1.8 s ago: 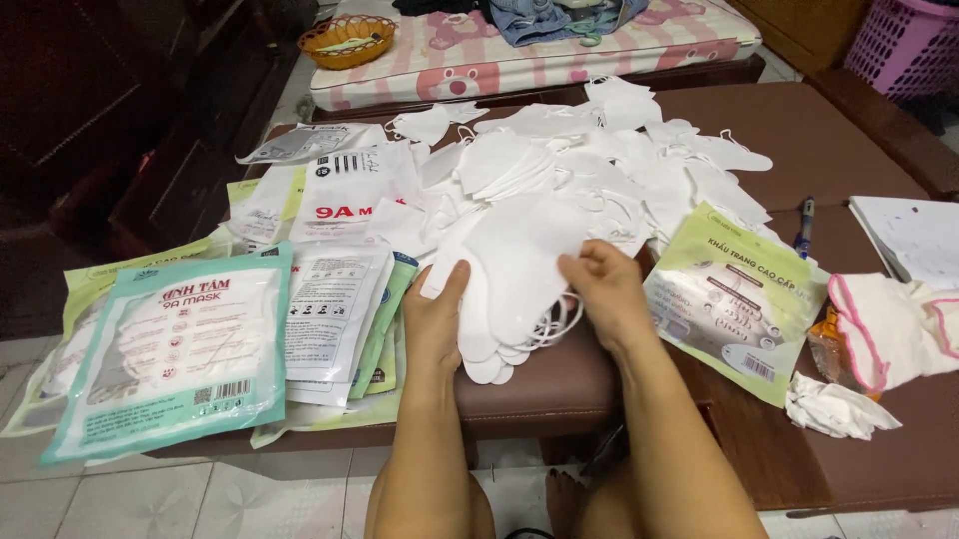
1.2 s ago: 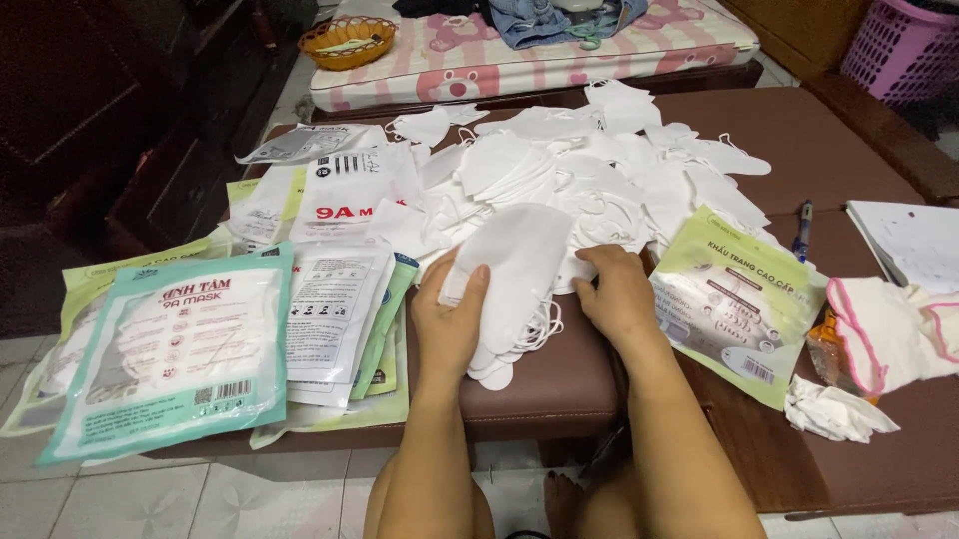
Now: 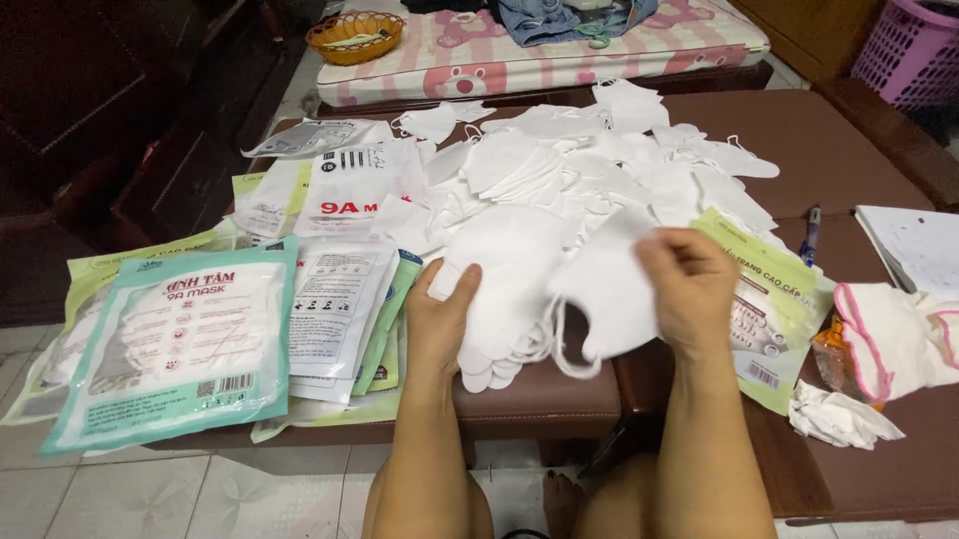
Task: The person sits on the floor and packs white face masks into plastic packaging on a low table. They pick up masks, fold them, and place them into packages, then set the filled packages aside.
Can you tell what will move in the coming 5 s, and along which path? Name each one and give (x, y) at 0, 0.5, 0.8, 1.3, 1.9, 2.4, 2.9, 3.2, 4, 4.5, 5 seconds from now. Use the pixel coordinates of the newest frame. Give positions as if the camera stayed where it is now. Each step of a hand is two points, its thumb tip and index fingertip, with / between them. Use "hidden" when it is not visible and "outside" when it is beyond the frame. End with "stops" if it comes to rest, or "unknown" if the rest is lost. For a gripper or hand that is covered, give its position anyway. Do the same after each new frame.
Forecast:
stack of white face masks: (502, 296) (515, 340) (492, 299) (481, 283) (487, 294) (503, 303) (502, 303) (494, 291) (493, 291) (497, 300) (503, 310)
white face mask: (611, 292) (521, 316) (491, 272) (479, 246) (484, 264) hidden hidden hidden hidden hidden hidden
white face mask: hidden hidden hidden hidden (585, 268) (508, 268) (502, 278) (491, 267) (489, 267) (492, 280) hidden
white face mask: hidden hidden hidden hidden hidden hidden hidden (574, 275) (573, 280) (613, 242) (514, 287)
left hand: (481, 265)/(471, 261) (532, 304)/(518, 279) (444, 264)/(418, 243) (426, 257)/(425, 262) (437, 258)/(427, 267) (470, 263)/(463, 263) (467, 263)/(465, 266) (450, 258)/(448, 268) (452, 259)/(450, 266) (465, 263)/(462, 268) (487, 267)/(471, 275)
right hand: (640, 239)/(648, 232) (542, 274)/(551, 260) (587, 253)/(585, 246) (510, 331)/(524, 290) (618, 248)/(621, 243) (553, 261)/(555, 251) (555, 267)/(548, 267) (569, 292)/(592, 252) (582, 290)/(594, 257) (668, 241)/(667, 230) (561, 267)/(561, 262)

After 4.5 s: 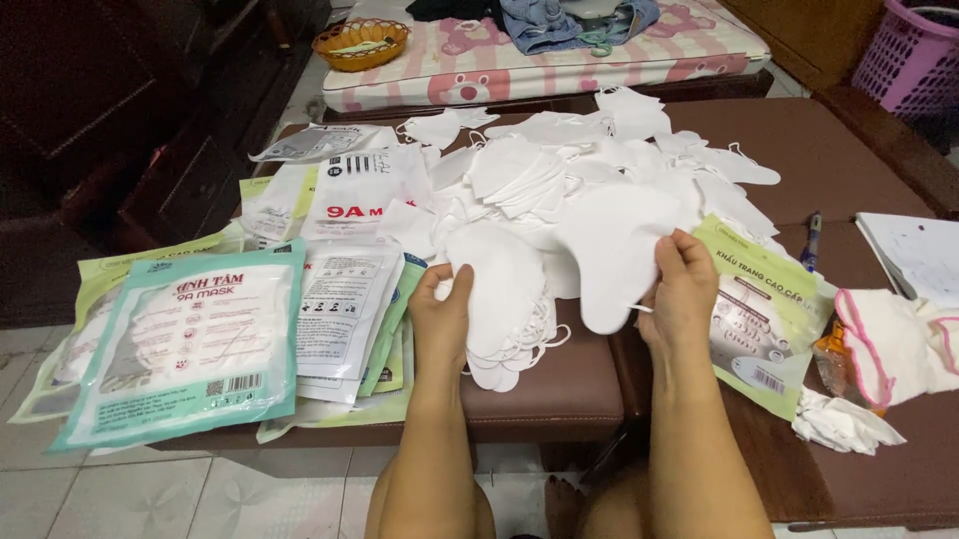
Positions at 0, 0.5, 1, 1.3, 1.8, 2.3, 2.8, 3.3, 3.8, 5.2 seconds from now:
stack of white face masks: (499, 304) (505, 314) (499, 302) (470, 286) (467, 285) (480, 296) (477, 295) (463, 296) (466, 298) (477, 283)
white face mask: (614, 247) (515, 292) (496, 270) (461, 259) (460, 263) (479, 275) (476, 272) (460, 270) hidden hidden
white face mask: hidden hidden hidden hidden (558, 306) (558, 306) (553, 308) (558, 259) (473, 279) (481, 265)
left hand: (467, 267)/(464, 272) (489, 272)/(474, 279) (468, 268)/(466, 257) (422, 257)/(425, 257) (425, 255)/(424, 255) (451, 276)/(457, 257) (446, 281)/(451, 261) (447, 266)/(441, 256) (442, 270)/(442, 258) (452, 261)/(446, 249)
right hand: (669, 246)/(668, 236) (563, 272)/(563, 267) (591, 258)/(592, 250) (524, 306)/(539, 268) (599, 287)/(603, 287) (554, 311)/(568, 273) (544, 322)/(546, 297) (591, 255)/(593, 247) (539, 282)/(537, 272) (583, 263)/(580, 232)

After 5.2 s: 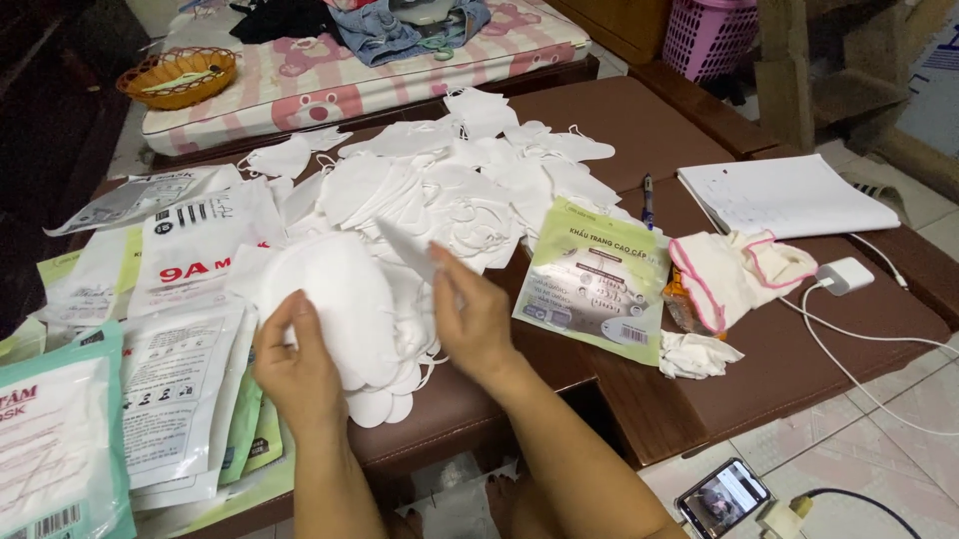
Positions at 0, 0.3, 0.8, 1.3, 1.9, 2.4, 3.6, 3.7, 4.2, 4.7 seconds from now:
stack of white face masks: (339, 322) (364, 330) (321, 325) (308, 328) (329, 332) (360, 340) (364, 331) (365, 331) (363, 333) (383, 337)
white face mask: (409, 250) (367, 295) (321, 309) (310, 312) (324, 317) hidden hidden hidden hidden hidden
white face mask: hidden hidden hidden (410, 332) (453, 247) (371, 337) (364, 318) (365, 318) (362, 320) hidden
white face mask: hidden hidden hidden hidden hidden hidden (444, 270) (446, 269) (466, 233) (394, 309)
left hand: (302, 307)/(294, 295) (338, 314)/(333, 302) (261, 325)/(256, 311) (251, 335)/(227, 317) (280, 334)/(284, 306) (273, 320)/(330, 297) (328, 324)/(332, 299) (327, 327)/(334, 303) (322, 319)/(324, 300) (352, 305)/(355, 305)
right hand: (440, 276)/(430, 246) (363, 342)/(348, 323) (408, 337)/(401, 303) (424, 310)/(423, 301) (486, 248)/(481, 237) (411, 309)/(399, 290) (460, 274)/(486, 240) (459, 285)/(490, 242) (499, 238)/(497, 234) (431, 266)/(429, 260)

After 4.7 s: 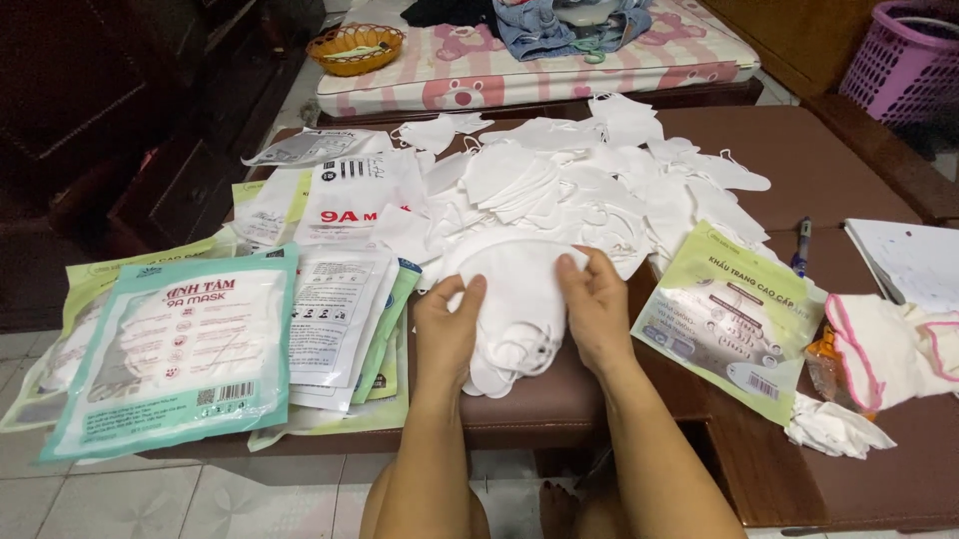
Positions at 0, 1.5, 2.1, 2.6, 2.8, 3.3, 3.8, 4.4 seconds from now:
stack of white face masks: (502, 314) (491, 307) (474, 285) (474, 286) (464, 290) (490, 302) (471, 286) (473, 289)
white face mask: hidden (506, 280) (474, 258) (472, 260) (462, 263) hidden hidden hidden
white face mask: hidden hidden hidden hidden (590, 243) (497, 275) (476, 265) (476, 266)
left hand: (482, 278)/(484, 278) (455, 261)/(469, 269) (424, 267)/(432, 253) (427, 263)/(431, 253) (432, 271)/(431, 269) (463, 266)/(467, 265) (431, 257)/(426, 251) (432, 266)/(429, 253)
right hand: (564, 259)/(561, 254) (537, 292)/(543, 283) (515, 313)/(522, 303) (524, 317)/(536, 292) (626, 256)/(628, 230) (546, 285)/(536, 262) (541, 292)/(539, 269) (506, 309)/(523, 288)

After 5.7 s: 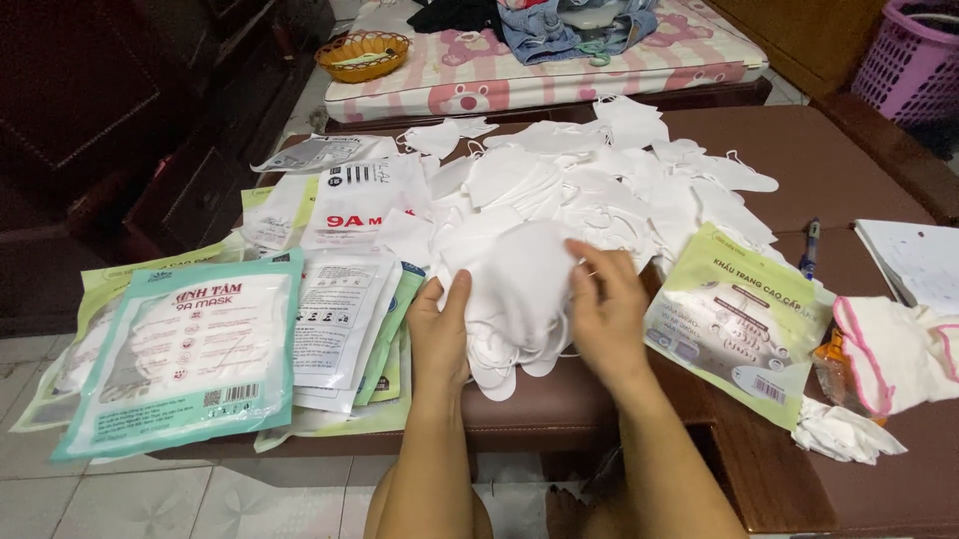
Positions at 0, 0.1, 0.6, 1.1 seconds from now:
white face mask: (527, 280) (504, 291) stops
left hand: (464, 271)/(467, 266) (456, 268)/(473, 271) (484, 280)/(479, 272) (474, 279)/(469, 269)
right hand: (582, 271)/(572, 243) (556, 282)/(545, 258) (563, 283)/(582, 255) (562, 283)/(600, 254)

